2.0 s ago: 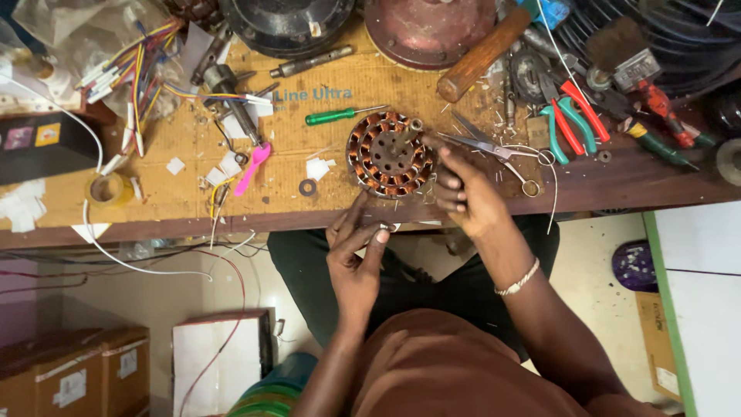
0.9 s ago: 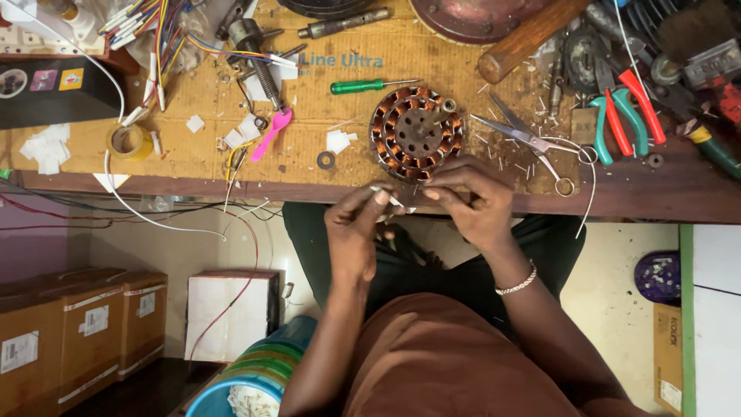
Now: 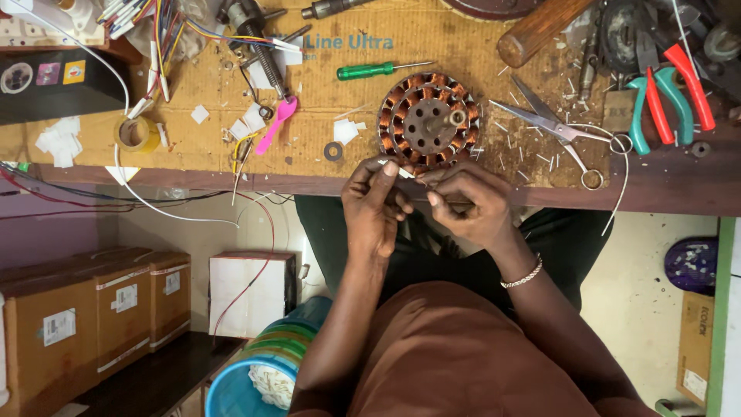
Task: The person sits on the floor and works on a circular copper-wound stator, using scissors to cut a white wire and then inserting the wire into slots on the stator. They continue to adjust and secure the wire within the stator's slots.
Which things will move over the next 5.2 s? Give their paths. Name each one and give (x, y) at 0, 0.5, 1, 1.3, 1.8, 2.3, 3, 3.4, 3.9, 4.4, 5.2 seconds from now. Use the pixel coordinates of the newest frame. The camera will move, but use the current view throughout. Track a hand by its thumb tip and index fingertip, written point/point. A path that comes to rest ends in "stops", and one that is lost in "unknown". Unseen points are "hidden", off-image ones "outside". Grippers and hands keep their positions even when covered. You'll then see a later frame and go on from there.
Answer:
short white insulation sleeves: (396, 169) (398, 169) (397, 169) (398, 170) (404, 174) (406, 173) (405, 173) (412, 176) (417, 178) (407, 176) (444, 183)
left hand: (391, 165)/(394, 163) (391, 165)/(396, 165) (392, 164)/(396, 165) (393, 164)/(398, 163) (403, 175)/(399, 169) (409, 175)/(401, 168) (405, 175)/(398, 169) (414, 177)/(407, 173) (422, 181)/(415, 177) (406, 179)/(405, 169) (448, 171)/(453, 162)
right hand: (427, 193)/(437, 193) (425, 193)/(434, 191) (425, 192)/(434, 190) (426, 191)/(435, 189) (432, 187)/(439, 181) (432, 180)/(440, 174) (433, 181)/(441, 171) (437, 187)/(446, 170) (440, 180)/(446, 173) (442, 176)/(451, 168) (453, 168)/(464, 154)

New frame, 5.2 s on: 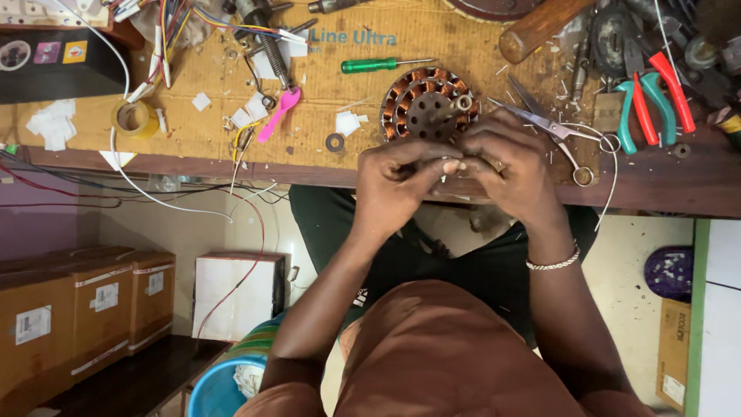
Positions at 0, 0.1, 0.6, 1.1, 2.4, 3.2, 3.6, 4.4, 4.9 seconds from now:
short white insulation sleeves: (446, 174) (450, 175) (452, 175) (439, 182) (371, 197) (382, 140) (393, 144) (398, 144) (401, 148)
left hand: (450, 162)/(455, 153) (456, 162)/(462, 153) (460, 165)/(466, 153) (441, 170)/(448, 162) (373, 197)/(372, 182) (379, 140)/(384, 137) (392, 144)/(391, 140) (397, 144)/(393, 143) (400, 146)/(397, 142)
right hand: (455, 161)/(465, 147) (463, 156)/(469, 143) (475, 148)/(481, 142) (465, 153)/(473, 144) (443, 150)/(455, 132) (434, 158)/(436, 150) stops

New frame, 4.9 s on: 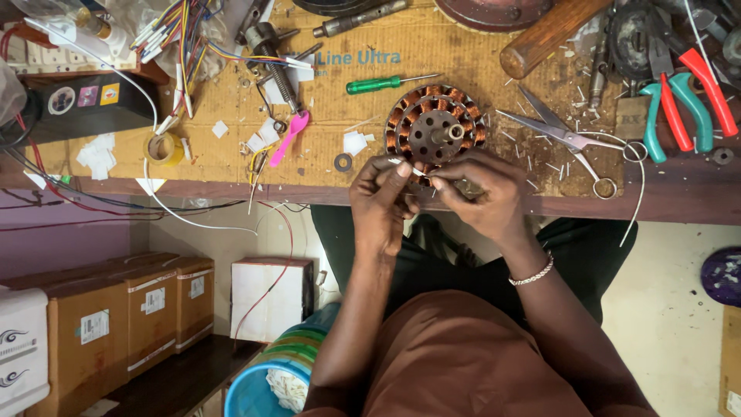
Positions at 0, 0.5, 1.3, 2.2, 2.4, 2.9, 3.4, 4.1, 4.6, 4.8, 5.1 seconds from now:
circular copper-wound stator: (435, 134) (435, 134) (435, 134) (435, 134) (435, 134) (436, 125) (438, 128) (426, 123) stops
short white insulation sleeves: (406, 167) (412, 172) (421, 177) (419, 177) (417, 181) (455, 167) (451, 169) hidden hidden hidden hidden
left hand: (405, 166)/(402, 161) (410, 173)/(408, 169) (424, 177)/(419, 173) (418, 181)/(419, 173) (415, 180)/(416, 174) (450, 165)/(453, 151) (449, 163)/(451, 150) (387, 232)/(386, 221) (289, 216)/(281, 199) (66, 208)/(51, 202) (44, 162)/outside
right hand: (435, 177)/(439, 172) (446, 174)/(452, 168) (445, 182)/(449, 173) (450, 182)/(454, 174) (446, 186)/(454, 178) (461, 158)/(467, 144) (454, 154)/(457, 150) (454, 230)/(447, 210) (376, 177)/(377, 177) (384, 143)/(388, 146) (411, 123)/(412, 123)

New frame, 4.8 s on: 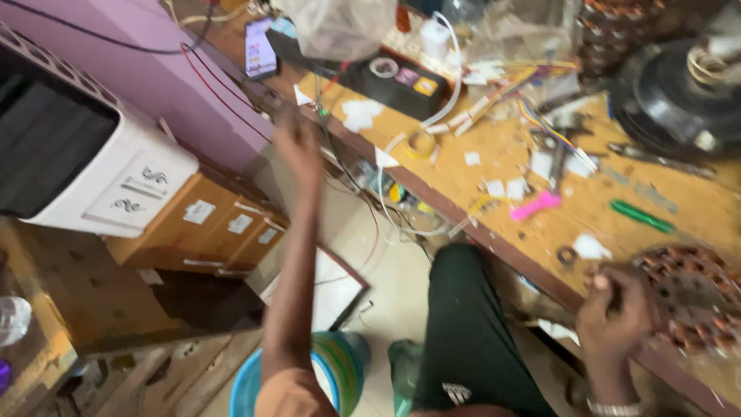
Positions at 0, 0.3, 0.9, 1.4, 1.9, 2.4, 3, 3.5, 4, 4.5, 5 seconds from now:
short white insulation sleeves: hidden hidden hidden hidden hidden hidden (585, 306) (608, 353) (638, 279) (620, 266) (624, 269)
smartphone with lit screen: (259, 49) (272, 38) (270, 32) (281, 57) (284, 66) hidden hidden (392, 27) stops
left hand: (311, 120)/(303, 107) (297, 67)/(232, 19) (264, 18)/outside (296, 42)/(296, 40) (304, 59)/(289, 35) (289, 186)/(292, 174) (591, 310)/(596, 311) (609, 354)/(618, 351) (639, 282)/(643, 278) (624, 266)/(624, 261) (630, 270)/(627, 265)
right hand: (610, 275)/(607, 278) (610, 264)/(608, 264) (543, 183)/(544, 183) (497, 174)/(499, 173) (482, 159)/(485, 156) (486, 162)/(486, 155) (644, 350)/(657, 340) (674, 281)/(689, 278) (685, 312)/(681, 307) (656, 304)/(662, 301) (648, 306)/(651, 300)

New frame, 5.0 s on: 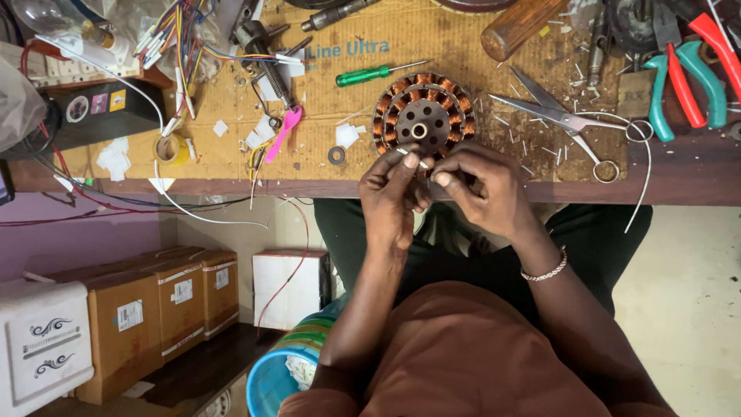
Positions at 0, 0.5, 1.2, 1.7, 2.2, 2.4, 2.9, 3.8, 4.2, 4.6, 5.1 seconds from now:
short white insulation sleeves: (412, 158) (415, 159) (418, 161) (419, 161) (419, 160) (418, 160) (420, 159) (424, 161) (427, 161) stops
left hand: (412, 157)/(416, 150) (414, 158)/(416, 153) (417, 158)/(419, 153) (419, 159)/(421, 154) (418, 159)/(421, 154) (418, 159)/(420, 154) (420, 158)/(421, 152) (427, 164)/(426, 163) (431, 163)/(430, 159) (431, 165)/(431, 161) (436, 166)/(434, 163)
right hand: (439, 176)/(440, 169) (445, 178)/(447, 173) (445, 181)/(446, 176) (448, 179)/(448, 176) (448, 179)/(450, 176) (448, 179)/(451, 177) (448, 176)/(452, 174) (456, 170)/(458, 159) stops

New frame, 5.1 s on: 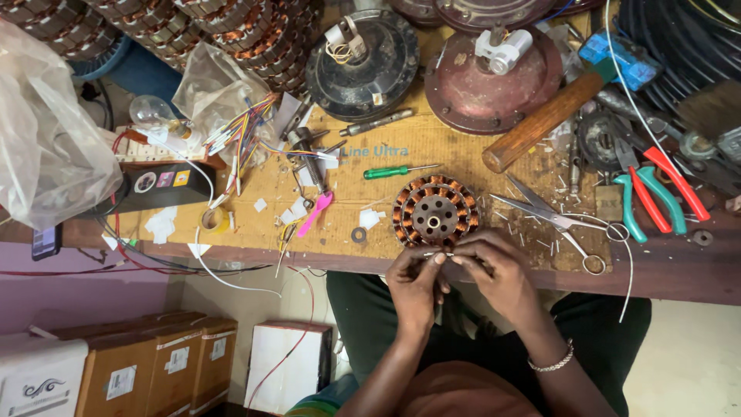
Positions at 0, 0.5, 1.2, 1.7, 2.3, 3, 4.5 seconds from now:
circular copper-wound stator: (435, 215) (435, 215) (435, 215) (433, 224) (428, 226) (442, 224) (434, 232)
short white insulation sleeves: (437, 254) (439, 255) (448, 264) (444, 257) (439, 249) (431, 239) (457, 323)
left hand: (442, 255)/(441, 253) (443, 257)/(439, 252) (448, 259)/(450, 252) (443, 256)/(443, 244) (436, 243)/(438, 234) (427, 229)/(430, 221) (458, 335)/(458, 313)
right hand: (457, 258)/(458, 248) (464, 256)/(463, 249) (461, 265)/(464, 252) (471, 256)/(474, 247) (464, 242)/(466, 234) (462, 246)/(461, 237) (496, 268)/(490, 264)

